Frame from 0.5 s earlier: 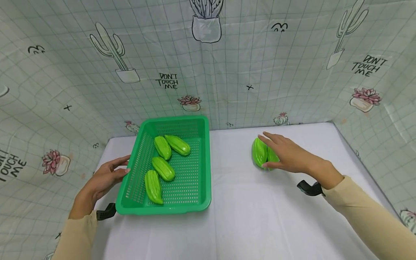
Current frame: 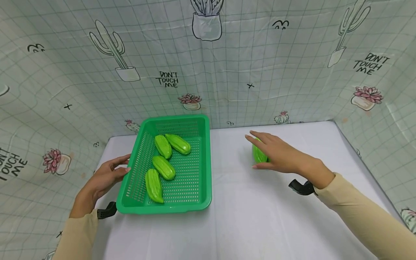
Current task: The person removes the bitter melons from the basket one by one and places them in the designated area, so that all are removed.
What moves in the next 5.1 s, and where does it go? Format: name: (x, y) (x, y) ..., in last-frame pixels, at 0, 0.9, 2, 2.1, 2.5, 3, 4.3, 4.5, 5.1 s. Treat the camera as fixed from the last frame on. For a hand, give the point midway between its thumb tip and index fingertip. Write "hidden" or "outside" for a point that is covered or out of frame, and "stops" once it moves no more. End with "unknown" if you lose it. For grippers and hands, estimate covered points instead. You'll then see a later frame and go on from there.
right hand: (250, 151) (229, 151) (193, 147) (191, 146) (181, 146) (173, 146) (178, 148) stops

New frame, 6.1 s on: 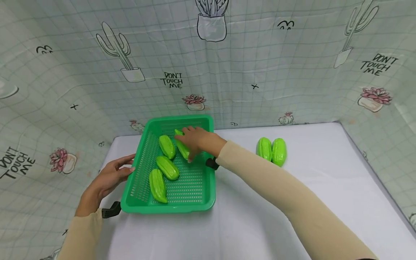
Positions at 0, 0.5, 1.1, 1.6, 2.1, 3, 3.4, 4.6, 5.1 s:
green bitter melon: (183, 146) (194, 143) (216, 144) (241, 147) (262, 151) (293, 152) (298, 153) (296, 155) (294, 155)
right hand: (183, 149) (193, 148) (215, 150) (239, 152) (260, 156) (290, 156) (294, 156) stops

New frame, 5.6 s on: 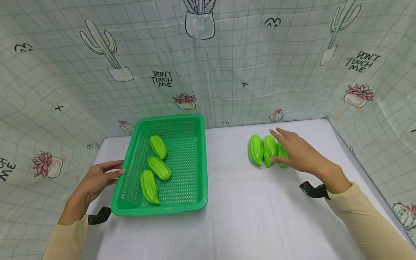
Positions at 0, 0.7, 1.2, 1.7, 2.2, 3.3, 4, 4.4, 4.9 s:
right hand: (271, 146) (240, 150) (217, 154) (193, 158) (175, 165) (150, 183) (148, 189) stops

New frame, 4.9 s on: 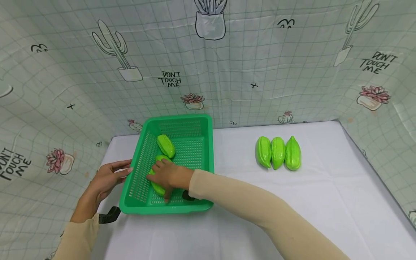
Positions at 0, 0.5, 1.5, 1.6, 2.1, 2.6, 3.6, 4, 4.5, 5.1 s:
green bitter melon: (159, 183) (162, 176) (209, 158) (213, 159) (238, 163) (254, 171) (268, 187) (268, 186) (268, 187) (268, 193)
right hand: (158, 188) (161, 182) (205, 167) (210, 167) (233, 169) (249, 175) (263, 189) (263, 189) (262, 188) (260, 179)

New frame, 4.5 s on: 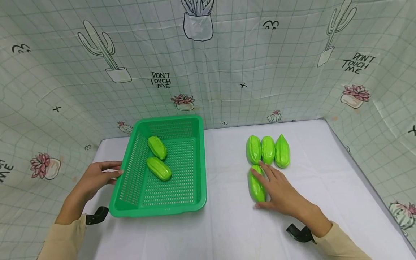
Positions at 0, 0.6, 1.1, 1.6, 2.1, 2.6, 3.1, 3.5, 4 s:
right hand: (253, 186) (250, 177) (234, 168) (217, 162) (199, 158) (180, 158) (165, 160) (159, 163) (157, 168)

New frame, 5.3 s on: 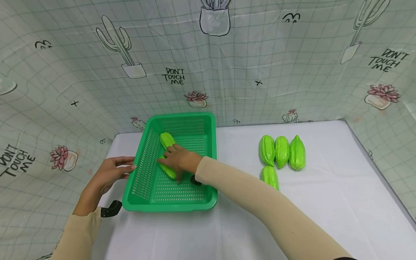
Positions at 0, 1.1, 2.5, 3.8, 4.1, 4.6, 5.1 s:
green bitter melon: (168, 169) (171, 167) (236, 169) (285, 180) (291, 182) (290, 186) (289, 187)
right hand: (169, 171) (173, 172) (234, 174) (282, 182) (287, 184) (286, 187) (285, 188)

